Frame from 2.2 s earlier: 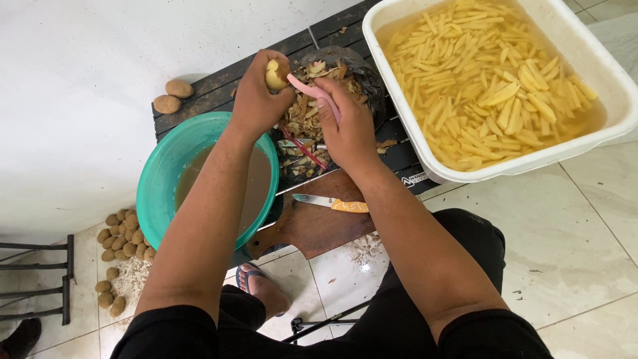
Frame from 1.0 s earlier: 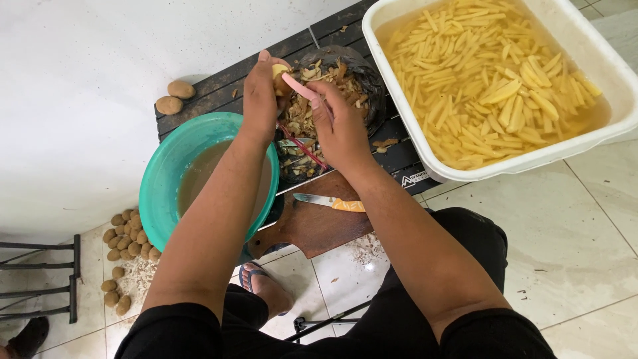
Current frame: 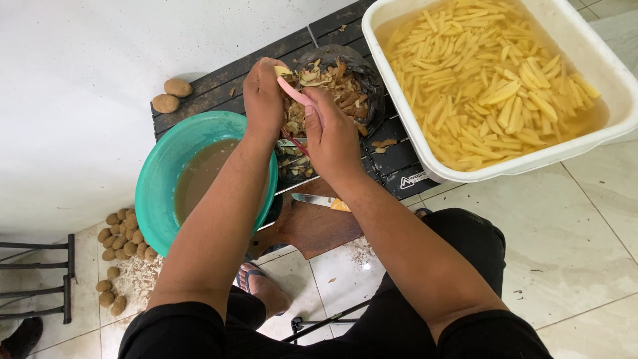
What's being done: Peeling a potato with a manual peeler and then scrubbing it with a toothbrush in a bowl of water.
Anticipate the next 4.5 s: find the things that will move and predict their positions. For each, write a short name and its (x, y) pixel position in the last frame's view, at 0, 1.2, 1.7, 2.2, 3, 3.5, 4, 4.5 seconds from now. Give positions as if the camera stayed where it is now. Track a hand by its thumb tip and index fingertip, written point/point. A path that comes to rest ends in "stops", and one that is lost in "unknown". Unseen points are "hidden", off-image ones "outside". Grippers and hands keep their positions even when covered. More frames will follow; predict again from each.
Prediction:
small yellow potato: (282, 73) (271, 74) (267, 80) (271, 84) (272, 75) stops
pink Y-shaped peeler: (303, 99) (290, 113) (298, 105) (298, 102) (294, 111) (300, 104) (303, 98) (296, 108)
left hand: (267, 60)/(288, 77) (249, 63)/(276, 71) (247, 58)/(276, 74) (259, 63)/(280, 75) (251, 65)/(273, 67) (247, 45)/(267, 81) (256, 61)/(284, 76) (254, 56)/(282, 74)
right hand: (308, 108)/(304, 90) (293, 121)/(287, 110) (304, 112)/(299, 96) (304, 110)/(300, 94) (299, 118)/(292, 111) (307, 114)/(305, 94) (308, 105)/(305, 89) (305, 116)/(300, 100)

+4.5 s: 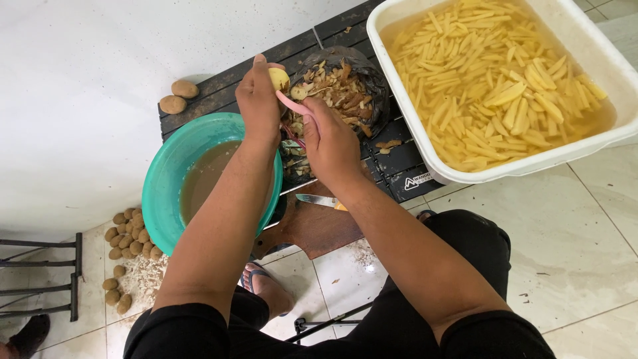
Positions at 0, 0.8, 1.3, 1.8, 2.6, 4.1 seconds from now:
small yellow potato: (278, 79) (272, 78) (285, 86) (276, 80) (290, 69) (282, 79)
pink Y-shaped peeler: (300, 109) (306, 104) (307, 101) (301, 109) (329, 101) (306, 105)
left hand: (259, 58)/(286, 76) (251, 57)/(268, 78) (269, 68)/(293, 81) (250, 63)/(282, 80) (278, 63)/(284, 62) (271, 62)/(289, 79)
right hand: (309, 117)/(304, 101) (314, 112)/(311, 96) (315, 107)/(309, 93) (308, 116)/(303, 101) (333, 102)/(323, 97) (312, 117)/(306, 94)

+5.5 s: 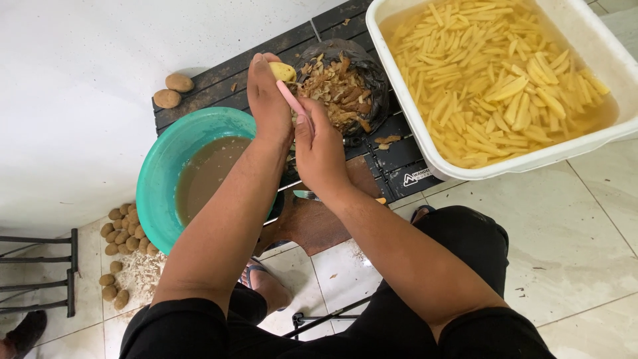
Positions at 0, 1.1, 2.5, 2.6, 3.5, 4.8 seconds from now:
pink Y-shaped peeler: (297, 106) (296, 107) (308, 96) (305, 96) (297, 106) (314, 97)
left hand: (258, 61)/(282, 71) (253, 56)/(281, 61) (257, 56)/(290, 63) (255, 56)/(288, 64) (251, 57)/(283, 65) (270, 51)/(291, 59)
right hand: (301, 117)/(296, 102) (302, 114)/(292, 109) (312, 106)/(308, 86) (310, 108)/(307, 87) (302, 116)/(295, 103) (318, 107)/(313, 83)

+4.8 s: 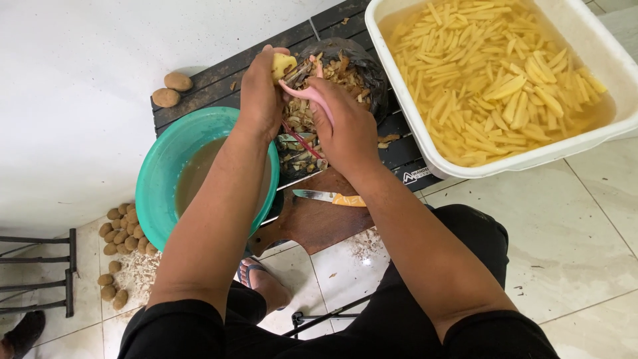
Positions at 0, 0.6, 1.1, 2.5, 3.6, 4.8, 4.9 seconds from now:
pink Y-shaped peeler: (312, 95) (317, 89) (309, 92) (303, 100) (303, 104) (323, 95) (328, 92)
left hand: (268, 48)/(289, 56) (281, 56)/(298, 51) (278, 53)/(298, 57) (268, 58)/(279, 49) (268, 57)/(280, 48) (261, 46)/(264, 49) (281, 49)/(282, 52)
right hand: (317, 105)/(311, 80) (320, 98)/(317, 79) (314, 104)/(311, 84) (306, 112)/(305, 97) (307, 114)/(302, 102) (328, 95)/(319, 94) (336, 90)/(324, 93)

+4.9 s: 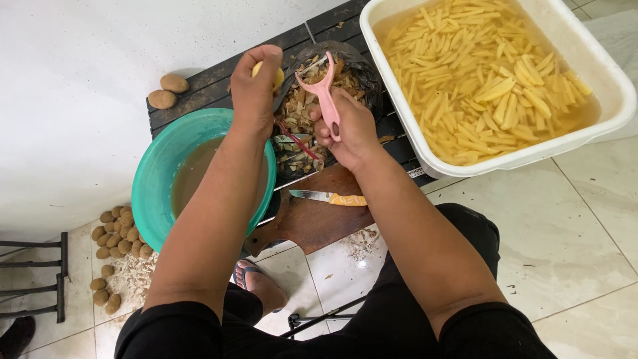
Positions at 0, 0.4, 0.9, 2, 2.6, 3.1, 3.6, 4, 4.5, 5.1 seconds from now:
small yellow potato: (269, 74) (279, 84) (279, 83) (227, 143) (216, 185) (225, 208) (210, 197) (185, 195) (163, 192) (158, 189)
pink Y-shaped peeler: (324, 93) (321, 91) (318, 94) (309, 151) (310, 159) (309, 159) (316, 160) (321, 160) stops
red toothbrush: (300, 144) (300, 144) (300, 144) (300, 144) (300, 144) (300, 144) (296, 132) (291, 131) (237, 128) (191, 176)
left hand: (278, 51)/(278, 54) (286, 42)/(302, 68) (292, 51)/(289, 66) (208, 122)/(227, 147) (232, 187)/(218, 178) (227, 220)/(221, 208) (224, 203)/(207, 190) (199, 200)/(184, 182) (169, 188)/(163, 172) (171, 195)/(163, 171)
right hand: (332, 91)/(320, 94) (329, 89)/(318, 90) (326, 92)/(320, 98) (319, 161)/(308, 145) (314, 180)/(318, 182) (320, 173)/(320, 174) (309, 136)/(318, 148) (314, 126)/(310, 132) (257, 136)/(258, 140) (218, 183)/(198, 166)

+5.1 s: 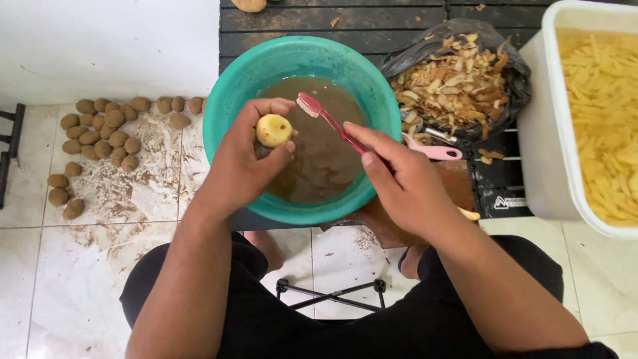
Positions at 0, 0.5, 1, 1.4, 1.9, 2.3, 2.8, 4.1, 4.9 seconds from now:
small yellow potato: (273, 131) (279, 124) (272, 137) (291, 149) (288, 147) (288, 150) (284, 146) (281, 142) (271, 137)
red toothbrush: (344, 135) (329, 139) (322, 139) (321, 139) (326, 143) (325, 147) (317, 157) (316, 152) (318, 147)
left hand: (287, 145)/(286, 109) (296, 129)/(277, 91) (295, 149)/(279, 118) (315, 153)/(301, 146) (310, 149)/(297, 140) (311, 153)/(300, 150) (307, 150)/(286, 156) (305, 145)/(286, 153) (300, 142)/(286, 140)
right hand: (370, 155)/(344, 122) (354, 181)/(333, 147) (351, 187)/(331, 149) (355, 183)/(332, 146) (360, 186)/(334, 147) (358, 188)/(333, 150) (346, 199)/(323, 164) (350, 190)/(324, 158) (355, 188)/(328, 154)

